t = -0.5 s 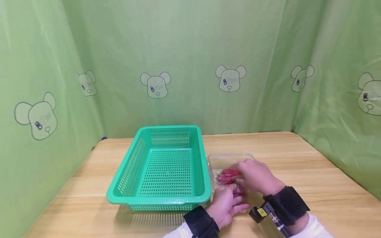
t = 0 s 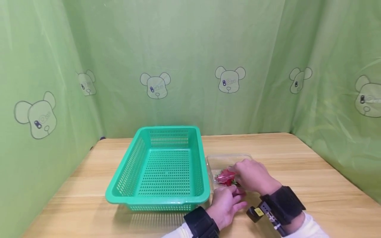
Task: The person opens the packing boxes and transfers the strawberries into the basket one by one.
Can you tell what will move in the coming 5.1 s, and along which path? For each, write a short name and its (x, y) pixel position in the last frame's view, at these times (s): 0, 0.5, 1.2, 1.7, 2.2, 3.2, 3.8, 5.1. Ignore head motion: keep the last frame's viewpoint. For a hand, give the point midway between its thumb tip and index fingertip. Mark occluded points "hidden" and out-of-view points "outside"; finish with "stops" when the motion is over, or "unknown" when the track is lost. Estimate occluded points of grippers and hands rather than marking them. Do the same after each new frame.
clear plastic clamshell box: (232, 173) (233, 171) (232, 171) (233, 169) (232, 164) (231, 170) stops
left hand: (246, 184) (243, 183) (244, 184) (245, 184) (245, 184) (249, 185) (265, 200) (185, 166)
right hand: (242, 175) (241, 171) (243, 155) (248, 143) (248, 142) (250, 143) (251, 145) (252, 163)

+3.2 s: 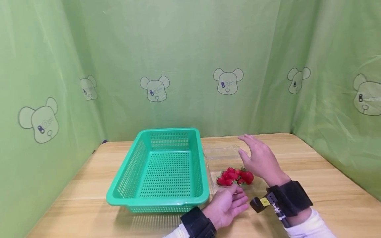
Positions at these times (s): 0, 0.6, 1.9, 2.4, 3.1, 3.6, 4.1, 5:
left hand: (248, 185) (264, 200) (184, 167) (136, 157) (131, 172) (132, 175) (132, 176) (134, 173)
right hand: (248, 144) (250, 145) (251, 164) (252, 169) (252, 174) stops

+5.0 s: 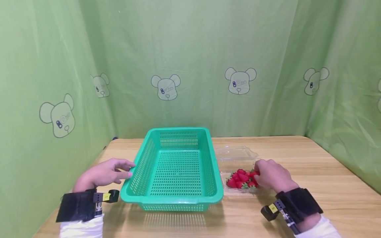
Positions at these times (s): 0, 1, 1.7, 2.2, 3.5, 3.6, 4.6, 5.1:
red strawberry: (255, 175) (254, 174) (254, 172) (253, 169) (251, 165) (251, 165) (242, 160) (238, 158)
right hand: (265, 177) (263, 173) (262, 172) (261, 168) (257, 164) (257, 164) (251, 158) (246, 156)

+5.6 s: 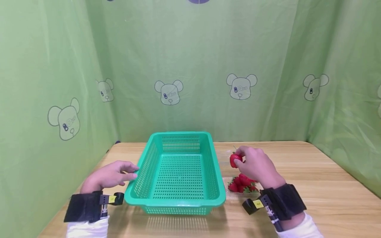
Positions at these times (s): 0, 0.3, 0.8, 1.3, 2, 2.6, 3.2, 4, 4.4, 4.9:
red strawberry: (236, 161) (235, 160) (231, 159) (225, 159) (220, 161) (212, 163) (207, 167) (202, 171) (196, 199) (196, 199)
right hand: (244, 158) (243, 158) (239, 158) (233, 157) (227, 158) (219, 163) (214, 166) (210, 169) (213, 166) (226, 160)

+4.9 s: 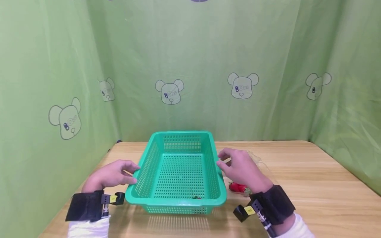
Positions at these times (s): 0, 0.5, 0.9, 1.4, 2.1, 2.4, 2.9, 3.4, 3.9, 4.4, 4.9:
right hand: (226, 160) (234, 158) (239, 160) (245, 168) (253, 177) (252, 179) (253, 180) (254, 180) (253, 179) (253, 177) (252, 175)

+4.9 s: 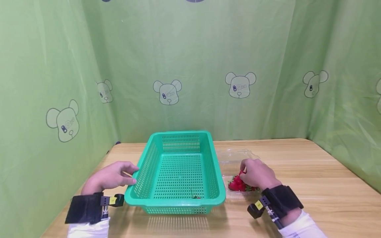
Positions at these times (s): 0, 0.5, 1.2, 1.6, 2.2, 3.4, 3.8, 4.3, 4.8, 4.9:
red strawberry: (243, 173) (242, 170) (241, 167) (240, 165) (240, 164) (237, 162) (236, 161) (235, 161) stops
right hand: (251, 174) (249, 171) (248, 168) (247, 166) (246, 165) (243, 161) (243, 162) (242, 161) stops

